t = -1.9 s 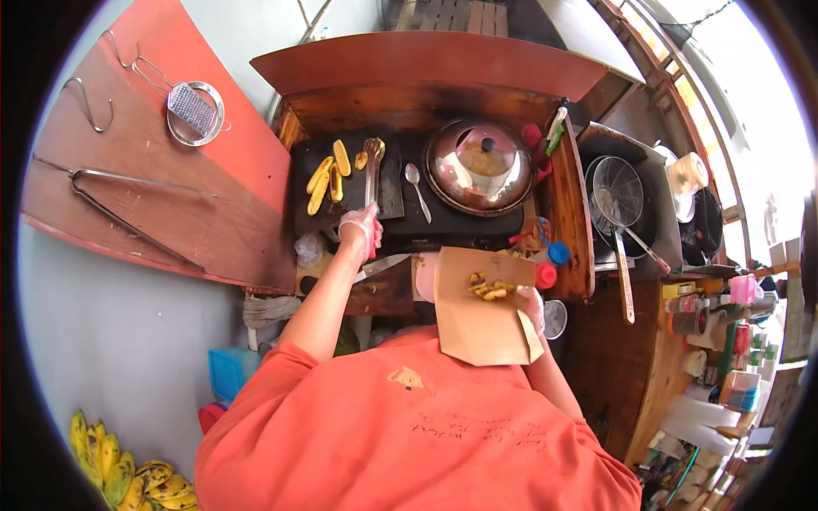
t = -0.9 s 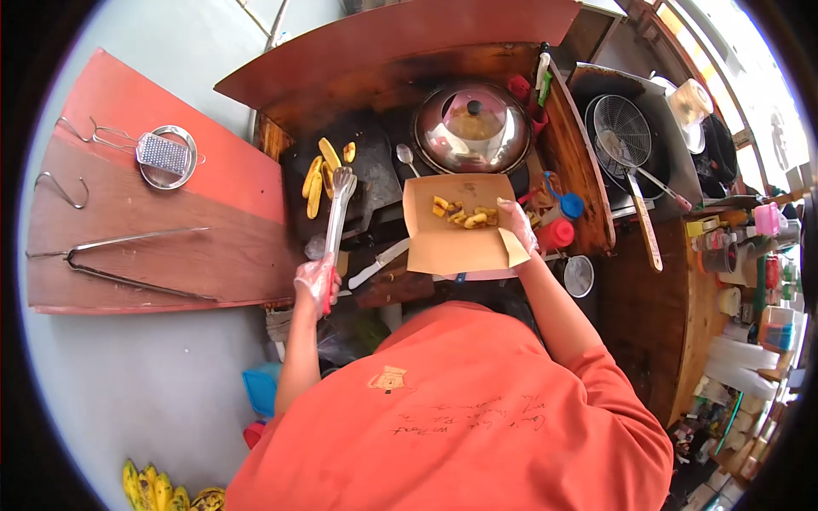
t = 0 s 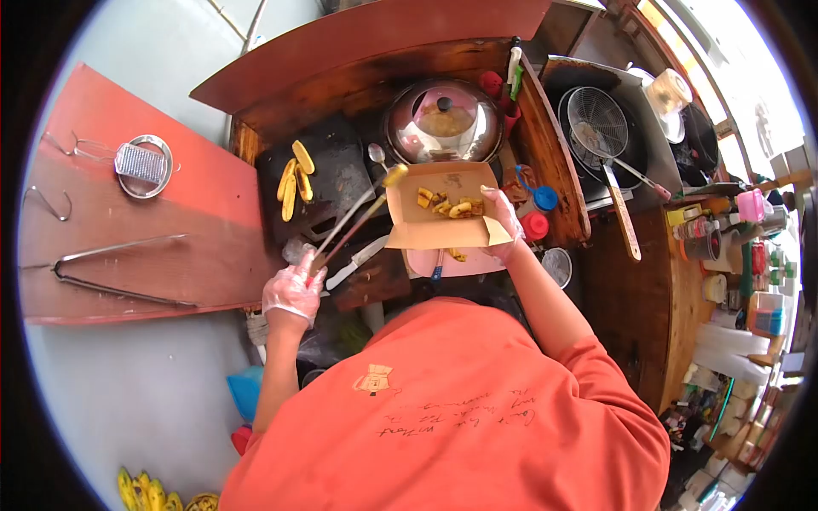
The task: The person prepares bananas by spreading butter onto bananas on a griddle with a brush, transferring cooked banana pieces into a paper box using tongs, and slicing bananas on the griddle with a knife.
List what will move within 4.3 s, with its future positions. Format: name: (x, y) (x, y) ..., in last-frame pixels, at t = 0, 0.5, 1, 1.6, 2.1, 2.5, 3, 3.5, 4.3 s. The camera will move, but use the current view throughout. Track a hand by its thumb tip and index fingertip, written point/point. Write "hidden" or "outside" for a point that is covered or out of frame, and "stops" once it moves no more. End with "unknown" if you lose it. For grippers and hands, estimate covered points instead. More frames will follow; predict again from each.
metal tongs with red handle: (343, 230) (321, 252) (283, 275) (273, 222) (294, 223) (268, 249) (268, 225) (263, 247) (257, 223)
brown paper box: (445, 207) (434, 207) (402, 266) (389, 285) (388, 281) stops
small grilled banana piece: (427, 194) (409, 193) hidden hidden hidden hidden hidden hidden hidden
small grilled banana piece: (395, 175) (393, 210) (384, 280) (375, 290) (372, 288) stops
long peeled banana: (285, 179) (285, 179) (285, 179) (281, 162) (320, 163) stops
long peeled banana: (289, 198) (289, 198) (289, 198) (289, 198) (289, 198) (289, 198) (262, 180) stops
left hand: (322, 274)/(312, 248) (312, 313)/(293, 288) (285, 295)/(293, 306) (278, 245)/(283, 256) (286, 253)/(279, 253) (264, 269)/(272, 284) (275, 247)/(272, 252) (271, 276)/(262, 272) (259, 251)/(257, 254)
right hand: (487, 188)/(462, 191) (472, 185)/(445, 188) (433, 251)/(421, 255) (413, 267)/(407, 269) (414, 274)/(414, 268) (405, 268)/(411, 266) (410, 271)/(408, 273) (408, 272)/(409, 268) (411, 275)/(412, 266)

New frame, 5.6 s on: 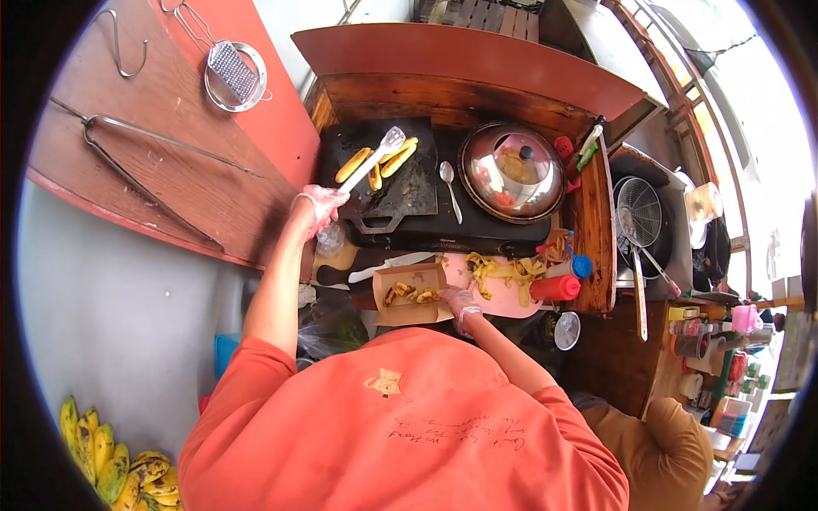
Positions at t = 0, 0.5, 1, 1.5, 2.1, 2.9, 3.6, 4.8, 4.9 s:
metal tongs with red handle: (359, 172) (353, 174) (337, 220) (337, 233) (358, 258) (332, 191) (316, 213) (333, 238) (336, 235)
left hand: (347, 194)/(343, 202) (344, 197)/(334, 193) (323, 252)/(316, 256) (330, 254)/(329, 273) (345, 290)/(347, 300) (326, 220)/(324, 225) (306, 238)/(301, 244) (323, 260)/(325, 276) (327, 258)/(329, 274)
right hand: (441, 291)/(441, 286) (440, 294)/(441, 287) (440, 296)/(439, 291) (438, 297)/(436, 291) (442, 301)/(433, 290) (441, 304)/(437, 292) (441, 315)/(437, 295) (448, 294)/(443, 296) (449, 293)/(445, 295)

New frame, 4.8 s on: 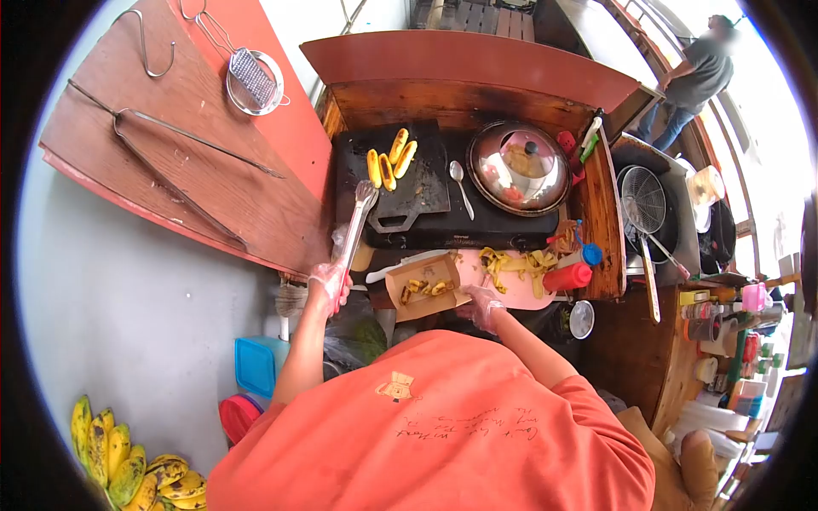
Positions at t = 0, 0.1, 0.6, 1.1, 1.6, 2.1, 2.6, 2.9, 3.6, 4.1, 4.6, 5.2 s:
metal tongs with red handle: (351, 236) (354, 234) (378, 239) (377, 201) (378, 184) (368, 238) (384, 212) (366, 196) (360, 218) (359, 232) (348, 198) (378, 227)
long peeled banana: (373, 167) (373, 167) (373, 167) (373, 167) (373, 167) (373, 167) (373, 167) (373, 167) (373, 167) (373, 167) (358, 152) (369, 167)
long browned peeled banana: (387, 172) (387, 172) (387, 172) (387, 172) (391, 175) (391, 171) (390, 171) (378, 157) (397, 163) stops
left hand: (342, 258)/(345, 274) (346, 256)/(349, 272) (364, 259)/(365, 277) (371, 220)/(374, 230) (374, 204)/(370, 215) (358, 278)/(363, 286) (384, 224)/(390, 239) (368, 220)/(357, 225) (357, 244)/(361, 251) (353, 258)/(358, 272) (353, 230)/(349, 234) (372, 248)/(376, 263)
right hand: (464, 288)/(459, 291) (466, 287)/(461, 290) (482, 288)/(477, 292) (491, 293)/(486, 297) (499, 295)/(492, 297) (499, 282)/(492, 286) (484, 287)/(479, 295) (495, 287)/(491, 293) (509, 285)/(500, 292) (511, 291)/(505, 296) stops

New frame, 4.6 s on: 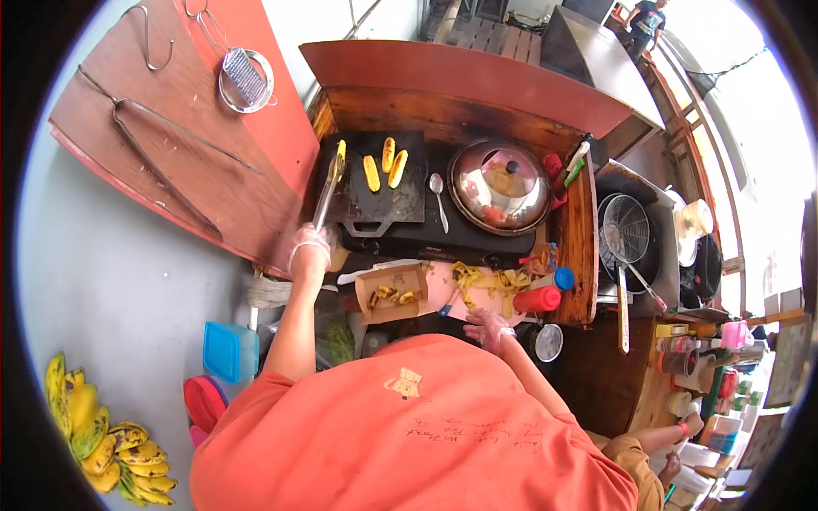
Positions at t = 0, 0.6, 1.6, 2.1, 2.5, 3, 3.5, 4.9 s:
metal tongs with red handle: (325, 199) (349, 231) (357, 217) (346, 223) (352, 219) (320, 223) (321, 226) (338, 230)
long peeled banana: (340, 156) (350, 172) stops
long browned peeled banana: (371, 172) (371, 172) (402, 198) (398, 200) (394, 198) (371, 192) (377, 193) (378, 198)
left hand: (326, 231)/(322, 235) (341, 250)/(344, 265) (322, 248)/(324, 224) (319, 257)/(315, 232) (327, 244)/(320, 233) (304, 248)/(296, 249) (305, 252)/(297, 251) (306, 255)/(308, 232)
right hand: (477, 308)/(470, 312) (475, 310)/(470, 314) (479, 309)/(471, 315) (479, 310)/(470, 312) (473, 312)/(467, 315) (471, 311)/(464, 315) (469, 313)/(464, 316) (462, 317)/(457, 320)

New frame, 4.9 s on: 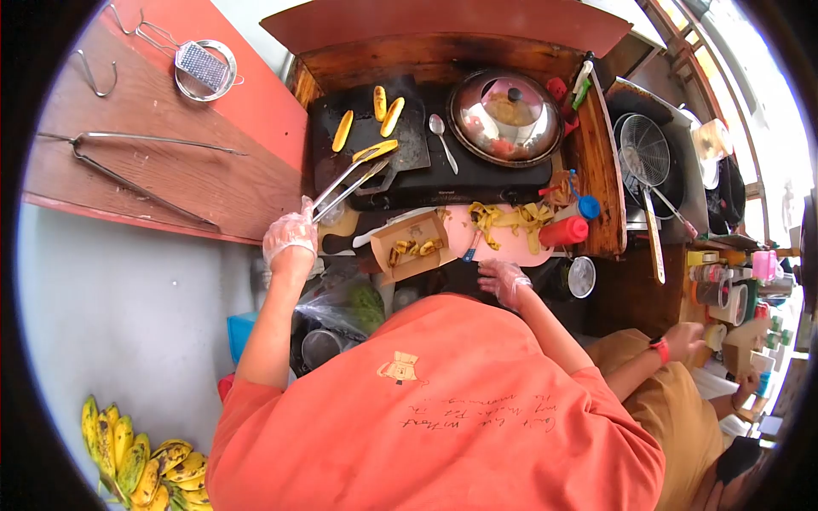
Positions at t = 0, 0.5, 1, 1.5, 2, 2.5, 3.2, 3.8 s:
metal tongs with red handle: (337, 192) (339, 177) (317, 198) (329, 178) (343, 151) (335, 101) (336, 154) (323, 211)
left hand: (309, 225)/(306, 201) (315, 201)/(310, 206) (305, 217)/(303, 229) (318, 208)/(319, 216) (335, 173)/(330, 180) (313, 117)/(312, 110) (315, 187)/(313, 180) (327, 244)/(336, 254)
right hand: (487, 260)/(482, 264) (490, 262)/(485, 265) (497, 261)/(490, 266) (498, 255)/(491, 260) (502, 261)/(496, 266) (504, 269)/(501, 271) (498, 255)/(493, 259) (480, 239)/(474, 243)

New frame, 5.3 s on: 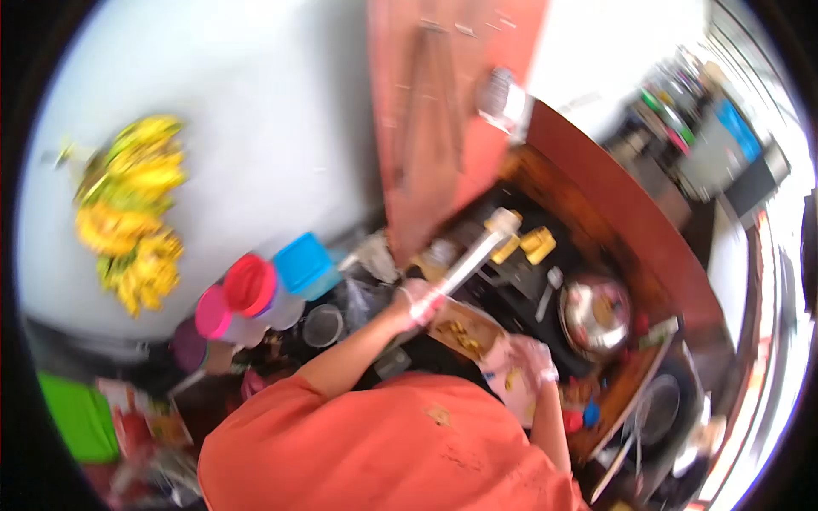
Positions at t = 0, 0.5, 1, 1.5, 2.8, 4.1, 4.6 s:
metal tongs with red handle: (463, 268) (460, 239) (484, 222) (462, 237) (527, 310) (506, 345) (508, 344)
white-handled knife: (460, 304) (460, 304) (460, 304) (460, 304) (460, 304) (454, 289) (482, 238)
long peeled banana: (502, 221) (502, 221) (518, 208) (520, 225) stops
left hand: (442, 281)/(438, 299) (445, 250)/(434, 263) (466, 236)/(460, 224) (436, 251)/(429, 246) (484, 324)/(489, 312) (434, 280)/(432, 279) (465, 248)/(459, 247)
right hand: (511, 350)/(510, 342) (520, 346)/(517, 345) (523, 356)/(520, 355) (517, 364)/(513, 361) (511, 340)/(506, 334) (484, 358)/(483, 365) (488, 357)/(484, 362)

